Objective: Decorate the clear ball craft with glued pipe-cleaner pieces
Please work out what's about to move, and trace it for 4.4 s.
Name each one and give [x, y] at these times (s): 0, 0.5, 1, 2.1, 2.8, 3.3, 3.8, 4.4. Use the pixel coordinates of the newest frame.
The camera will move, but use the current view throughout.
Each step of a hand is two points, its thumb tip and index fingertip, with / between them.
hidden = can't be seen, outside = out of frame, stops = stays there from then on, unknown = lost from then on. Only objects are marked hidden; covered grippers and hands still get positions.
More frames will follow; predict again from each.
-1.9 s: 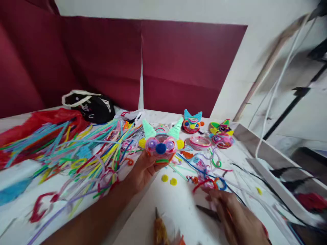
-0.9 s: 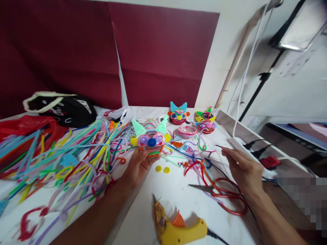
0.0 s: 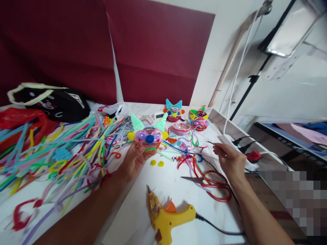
clear ball craft with mint horns and blue nose: [149, 139] [148, 139] [147, 138] [148, 138] [146, 138] [145, 137] [143, 136] [140, 137]
left hand: [145, 146]/[145, 135] [144, 146]/[145, 136] [143, 146]/[144, 136] [142, 146]/[143, 142] [140, 144]/[142, 140] [139, 143]/[141, 140] [140, 143]/[140, 140] [139, 143]/[137, 140]
right hand: [215, 146]/[213, 145] [214, 147]/[212, 146] [215, 146]/[214, 141] [210, 150]/[210, 150] [208, 152]/[208, 151] stops

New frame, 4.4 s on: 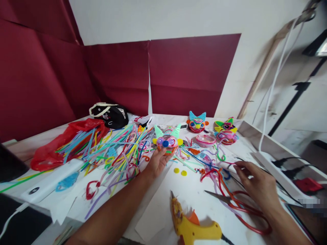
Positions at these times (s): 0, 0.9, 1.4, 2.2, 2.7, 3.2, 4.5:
left hand: [166, 148]/[165, 146] [169, 150]/[167, 145] [170, 152]/[169, 145] stops

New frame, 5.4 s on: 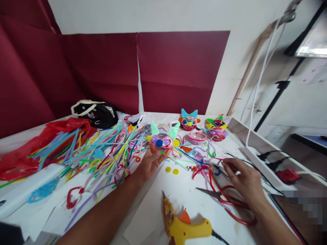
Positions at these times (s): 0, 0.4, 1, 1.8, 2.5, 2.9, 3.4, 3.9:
right hand: [224, 164]/[223, 164] [219, 166]/[220, 168] [213, 174]/[219, 184] [209, 173]/[215, 184] [210, 171]/[213, 181] [210, 170]/[214, 180] stops

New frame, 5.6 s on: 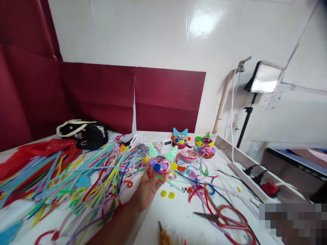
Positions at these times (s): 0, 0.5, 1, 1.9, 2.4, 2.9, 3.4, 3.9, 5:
clear ball craft with mint horns and blue nose: [159, 167] [159, 166] [160, 166] [160, 167] [160, 168] [162, 169] [162, 173] [163, 172] [162, 168]
green-eared ball ornament with orange back and red tassels: [204, 141] [204, 141] [204, 141] [204, 141] [204, 141] [204, 141] [204, 140] hidden [225, 121]

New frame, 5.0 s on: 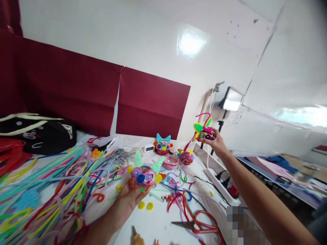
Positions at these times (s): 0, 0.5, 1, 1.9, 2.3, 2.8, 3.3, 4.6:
green-eared ball ornament with orange back and red tassels: [205, 133] [229, 119] [249, 117] [236, 147] [228, 151] [226, 155] [210, 155] [189, 166]
right hand: [200, 139]/[208, 128] [221, 127]/[227, 119] [240, 123]/[243, 116] [255, 152]/[232, 130] [249, 152]/[229, 133] [245, 156]/[232, 140] [220, 156]/[219, 148] [193, 166]/[194, 163]

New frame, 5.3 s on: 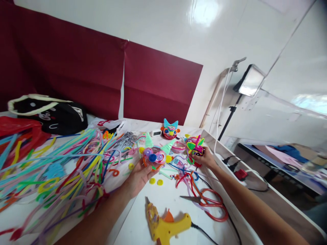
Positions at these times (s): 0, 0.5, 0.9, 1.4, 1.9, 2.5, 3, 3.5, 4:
clear ball craft with mint horns and blue nose: [154, 157] [154, 157] [153, 157] [150, 153] stops
left hand: [152, 165]/[151, 154] [152, 165]/[151, 156] [151, 165]/[150, 156] [149, 162]/[147, 153] [149, 163]/[147, 153] [149, 163]/[146, 150] [147, 161]/[145, 152] [147, 161]/[143, 149] [148, 162]/[145, 152]

